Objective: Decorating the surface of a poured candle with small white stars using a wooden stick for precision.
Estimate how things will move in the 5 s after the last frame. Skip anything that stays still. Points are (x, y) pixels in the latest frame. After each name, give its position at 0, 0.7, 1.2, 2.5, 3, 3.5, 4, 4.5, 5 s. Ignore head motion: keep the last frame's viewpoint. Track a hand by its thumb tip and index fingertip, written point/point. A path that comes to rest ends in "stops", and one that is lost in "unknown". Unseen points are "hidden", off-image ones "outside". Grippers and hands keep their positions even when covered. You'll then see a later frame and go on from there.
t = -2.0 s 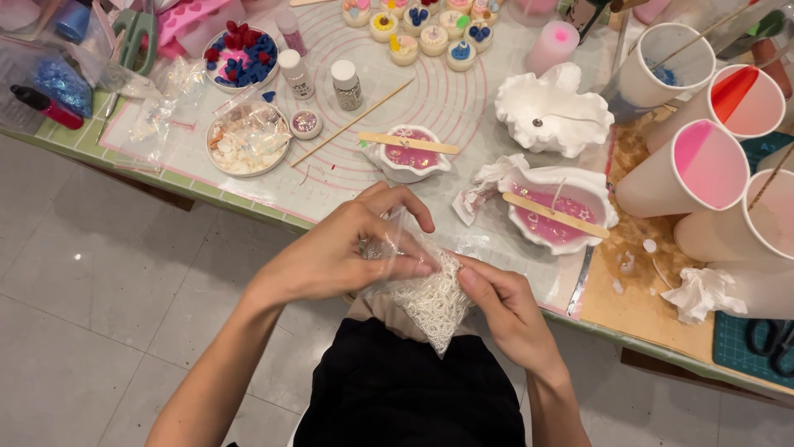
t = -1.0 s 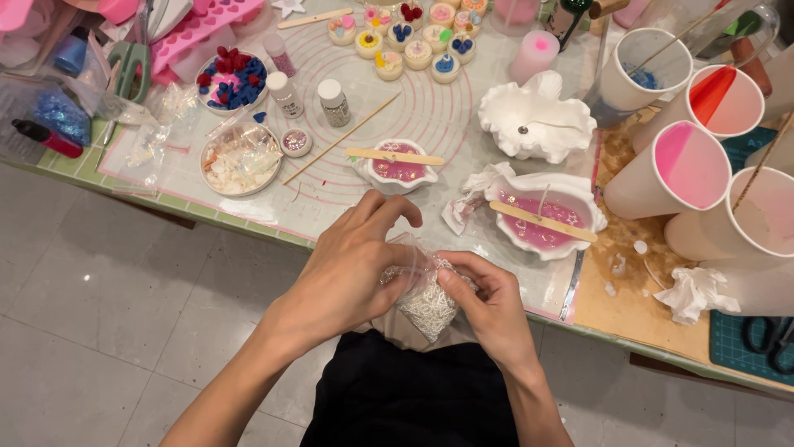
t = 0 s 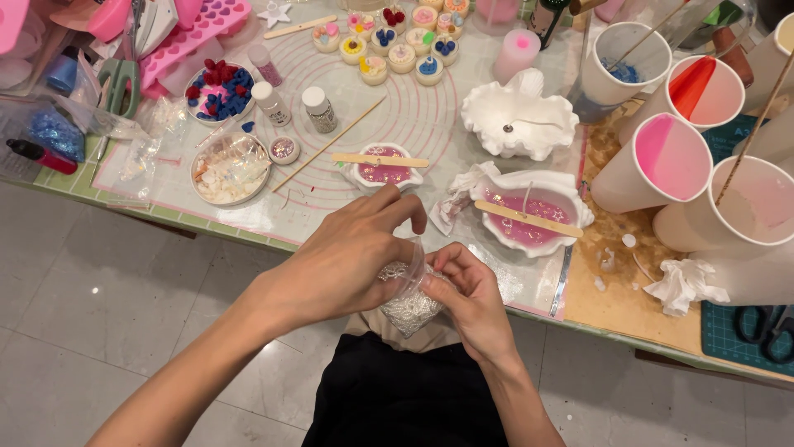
clear zip bag of white decorations: (408, 296) (407, 296) (403, 287) (471, 261) (538, 252) (537, 252) (541, 252) (456, 262) (402, 279)
left hand: (401, 284)/(399, 270) (394, 300)/(400, 284) (390, 283)/(402, 274) (373, 184)/(367, 177) (393, 183)/(388, 179) (398, 177)/(390, 179) (397, 175)/(391, 177) (370, 222)/(374, 207) (365, 280)/(380, 265)
right hand: (426, 281)/(436, 269) (408, 330)/(402, 273) (397, 317)/(399, 274) (462, 299)/(469, 253) (525, 292)/(535, 245) (522, 292)/(533, 246) (523, 292)/(534, 247) (453, 298)/(463, 247) (395, 309)/(410, 254)

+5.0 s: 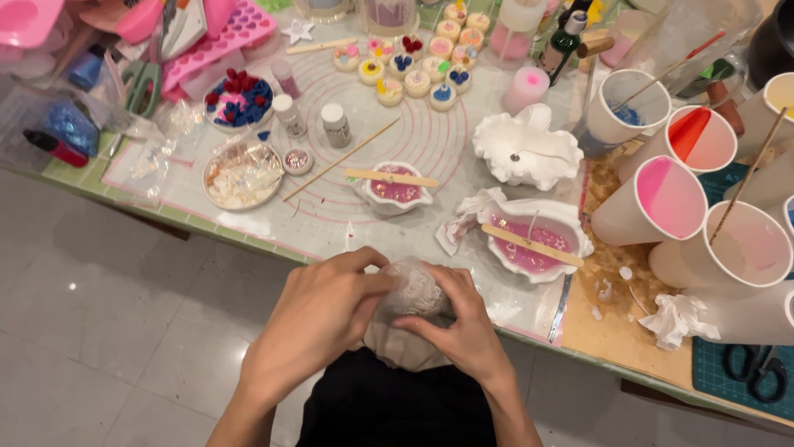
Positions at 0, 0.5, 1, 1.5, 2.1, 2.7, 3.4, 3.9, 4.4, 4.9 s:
left hand: (380, 289)/(396, 276) (370, 260)/(386, 250) (388, 281)/(405, 274) (392, 273)/(399, 261) (358, 198)/(357, 194) (375, 189)/(374, 184) (353, 185)/(350, 181) (337, 187)/(339, 180) (349, 184)/(360, 166) (348, 183)/(361, 168)
right hand: (402, 321)/(420, 267) (403, 317)/(414, 272) (403, 319)/(410, 281) (405, 320)/(410, 284) (410, 325)/(411, 289) (409, 326)/(412, 289) (415, 327)/(416, 285) (420, 323)/(420, 282) stops

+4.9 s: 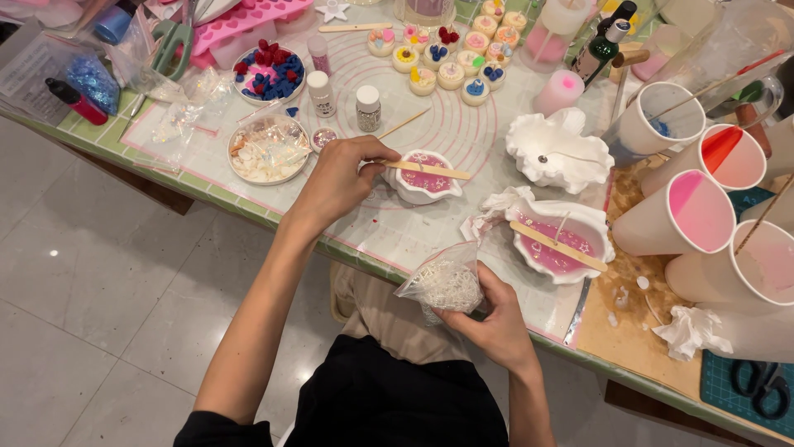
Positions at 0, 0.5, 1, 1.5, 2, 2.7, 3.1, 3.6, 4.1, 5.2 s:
clear zip bag of white decorations: (444, 281) (443, 281) (443, 282) (443, 282) (450, 284) (456, 344) (553, 387) (610, 358) (621, 356) (608, 371)
left hand: (382, 169)/(397, 156) (383, 171)/(398, 158) (381, 171)/(399, 158) (379, 172)/(398, 156) (368, 192)/(365, 187) (455, 242)/(455, 235) (550, 219)/(544, 212) (554, 208)/(556, 205) (557, 207)/(557, 203) (572, 326)/(570, 324)
right hand: (442, 312)/(444, 274) (441, 312)/(444, 274) (442, 314)/(444, 276) (442, 313)/(443, 275) (444, 315)/(447, 276) (473, 364)/(458, 319) (566, 410)/(538, 369) (609, 366)/(595, 338) (620, 367)/(585, 330) (621, 340)/(609, 320)

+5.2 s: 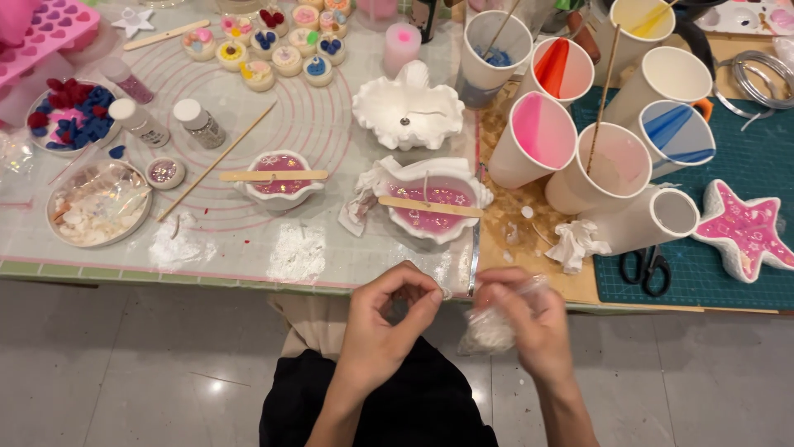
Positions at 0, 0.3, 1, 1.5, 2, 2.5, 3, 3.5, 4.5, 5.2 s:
clear zip bag of white decorations: (496, 323) (480, 322) (472, 319) (462, 328) (482, 320) (462, 322) (470, 313) stops
left hand: (439, 299)/(438, 297) (447, 300)/(441, 297) (280, 262)/(289, 273) (423, 318)/(421, 304) (293, 306)/(311, 294) (423, 299)/(418, 289) (435, 291)/(438, 274) (425, 245)/(427, 235) (437, 235)/(442, 227) (438, 236)/(440, 230)
right hand: (500, 290)/(489, 273) (462, 304)/(457, 297) (452, 307)/(451, 308) (444, 311)/(437, 310) (475, 290)/(471, 288) (448, 297)/(443, 299) (458, 287)/(454, 288) (464, 284)/(454, 282) stops

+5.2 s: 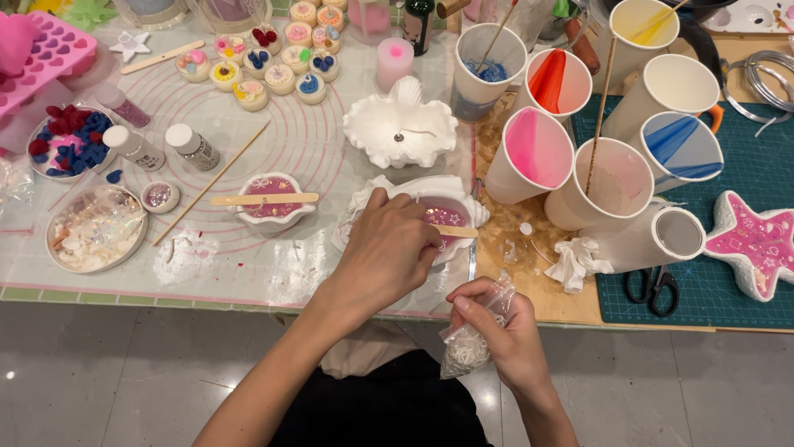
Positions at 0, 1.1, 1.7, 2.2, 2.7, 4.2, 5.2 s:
clear zip bag of white decorations: (471, 334) (471, 335) (469, 337) (336, 359) (302, 359) (290, 335) (267, 334)
left hand: (430, 255)/(432, 248) (429, 260)/(433, 254) (409, 281)/(422, 263) (351, 376)/(334, 337) (280, 361)/(277, 349) (274, 319)/(267, 311) (237, 347)/(250, 334)
right hand: (461, 302)/(453, 301) (461, 302)/(452, 300) (464, 306)/(453, 305) (371, 342)/(331, 322) (299, 355)/(296, 346) (307, 310)/(302, 296) (268, 302)/(259, 295)

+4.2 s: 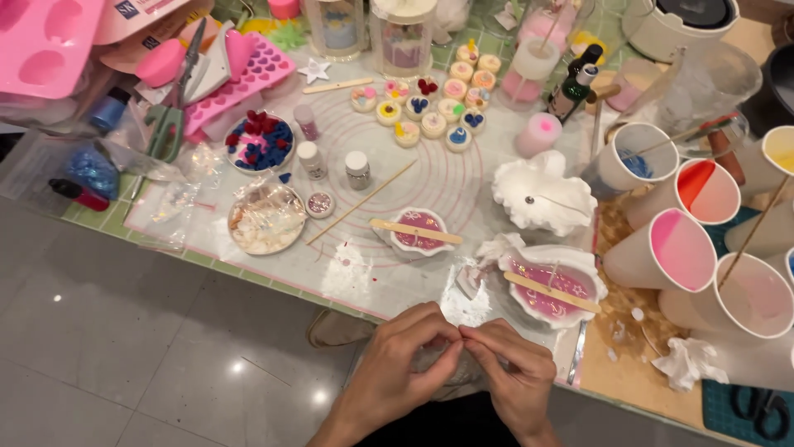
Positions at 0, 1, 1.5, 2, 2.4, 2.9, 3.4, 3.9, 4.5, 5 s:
clear zip bag of white decorations: (457, 364) (432, 355) (435, 351) (436, 346) (432, 334) (416, 334) (114, 207) (156, 143) (203, 122) (203, 122)
small clear plastic pouch: (269, 207) (269, 207) (269, 207) (269, 207) (269, 207) (269, 207) (269, 207) (269, 207) (268, 196) (238, 169)
left hand: (457, 348)/(452, 339) (408, 361)/(417, 352) (423, 343)/(425, 339) (426, 335)/(417, 335) (398, 349)/(390, 349) (377, 342)/(373, 342) (83, 223)/(87, 236) (131, 108)/(142, 114) (277, 221)/(256, 179) (255, 185)/(229, 156)
right hand: (466, 343)/(465, 329) (437, 326)/(431, 318) (444, 321)/(441, 310) (441, 322)/(438, 318) (461, 303)/(458, 298) (456, 305)/(450, 304) (411, 313)/(401, 308) (408, 316)/(400, 312) stops

